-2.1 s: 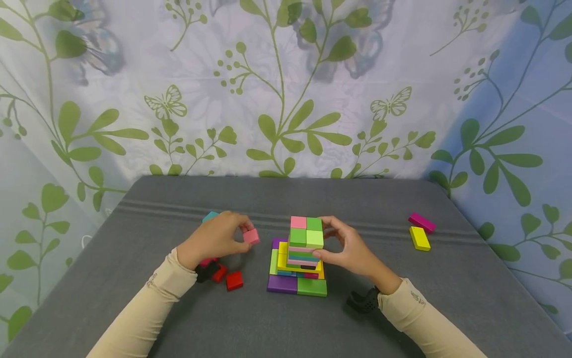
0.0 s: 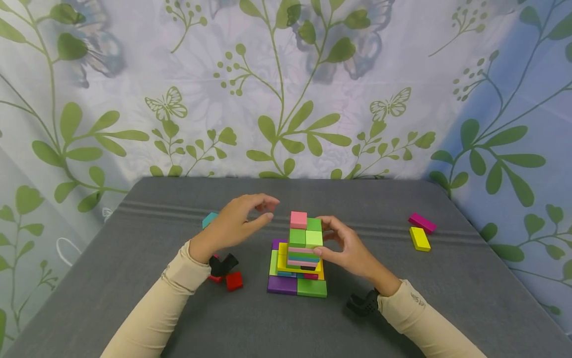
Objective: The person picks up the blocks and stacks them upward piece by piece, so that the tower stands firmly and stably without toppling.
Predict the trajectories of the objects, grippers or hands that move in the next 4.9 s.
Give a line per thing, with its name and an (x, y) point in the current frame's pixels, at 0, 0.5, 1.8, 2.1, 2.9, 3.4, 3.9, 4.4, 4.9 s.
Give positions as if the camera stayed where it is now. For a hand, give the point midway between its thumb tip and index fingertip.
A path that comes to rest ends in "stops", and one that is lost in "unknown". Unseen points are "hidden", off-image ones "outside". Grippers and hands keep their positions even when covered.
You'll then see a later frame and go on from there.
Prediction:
dark red square block: (234, 281) (234, 281) (273, 212) (301, 209) (315, 220) stops
left hand: (279, 214) (244, 270) (278, 215) (306, 215) (319, 224) (309, 214) (251, 237) (213, 264) (222, 256)

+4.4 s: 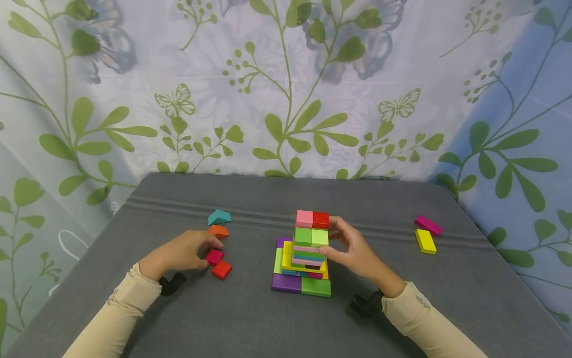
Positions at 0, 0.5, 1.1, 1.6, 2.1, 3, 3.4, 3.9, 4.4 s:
hot pink square block: (214, 257) (221, 248) (267, 236) (300, 233) stops
bright red square block: (222, 270) (222, 270) (222, 270) (222, 270) (222, 270) (222, 270) (222, 270) (223, 269) (243, 262)
left hand: (219, 260) (227, 252) (273, 240) (301, 237) (305, 237) (289, 232) (248, 252) (225, 274) (244, 266)

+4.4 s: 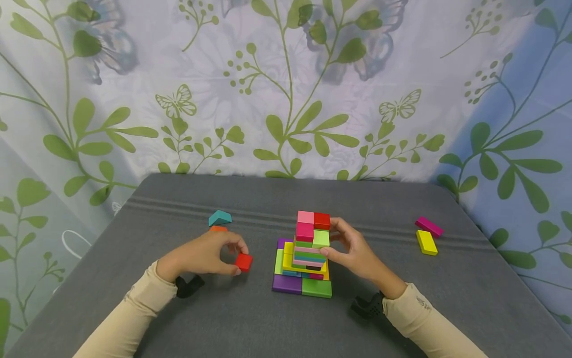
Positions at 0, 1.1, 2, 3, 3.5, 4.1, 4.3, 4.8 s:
bright red square block: (244, 263) (314, 229) (322, 232) stops
yellow rectangular block: (427, 243) (427, 243) (427, 243) (427, 243) (427, 243) (427, 243) (428, 241) (402, 237)
left hand: (245, 267) (316, 233) (322, 231) (307, 228) (308, 230) (307, 235) stops
right hand: (323, 238) (323, 237) (323, 237) (327, 229) (355, 216) (431, 225) (434, 236) (413, 241)

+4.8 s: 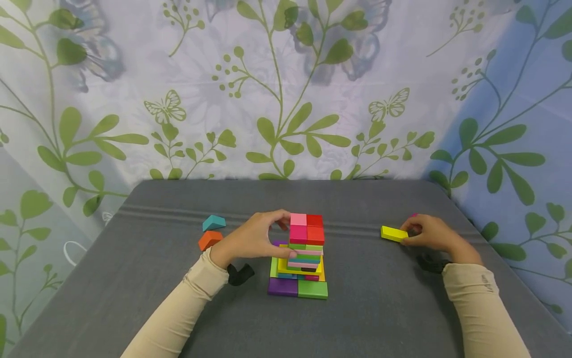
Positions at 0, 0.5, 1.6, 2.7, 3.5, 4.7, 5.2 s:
yellow rectangular block: (394, 235) (367, 211) (308, 214) stops
magenta rectangular block: (413, 215) (413, 215) (413, 215) (413, 215) (413, 215) (374, 204) (345, 208)
right hand: (407, 239) (380, 216) (323, 217) (374, 193) (440, 219) (386, 209) (361, 215)

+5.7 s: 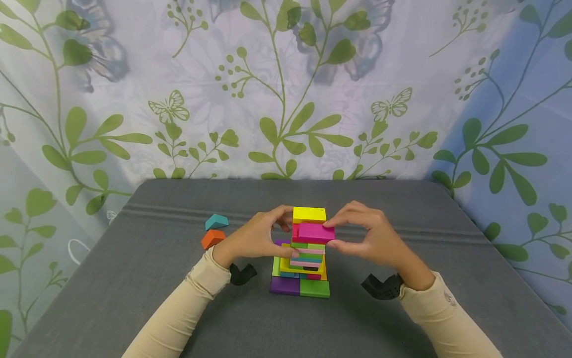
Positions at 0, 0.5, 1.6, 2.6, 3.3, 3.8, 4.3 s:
orange triangular block: (213, 239) (213, 239) (213, 239) (213, 239) (217, 236) (248, 211) (289, 200)
left hand: (303, 233) (304, 223) (302, 222) (244, 217) (219, 238) (250, 213) (292, 201)
right hand: (330, 237) (325, 235) (324, 222) (318, 225) stops

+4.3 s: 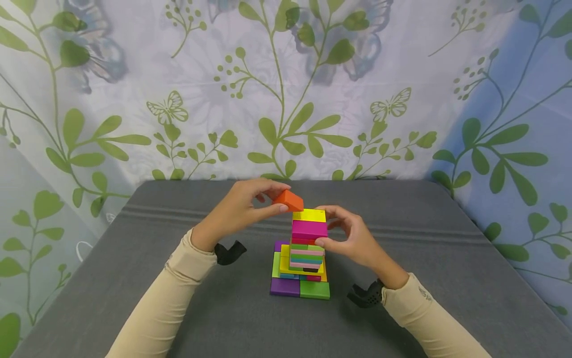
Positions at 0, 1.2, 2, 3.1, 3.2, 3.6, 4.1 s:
orange triangular block: (289, 201) (310, 210) stops
teal triangular block: (217, 221) (217, 221) (217, 221) (224, 217) (229, 212) (253, 202) (294, 222)
left hand: (291, 202) (312, 209) (237, 200) (225, 219) (229, 215) (252, 205) (294, 222)

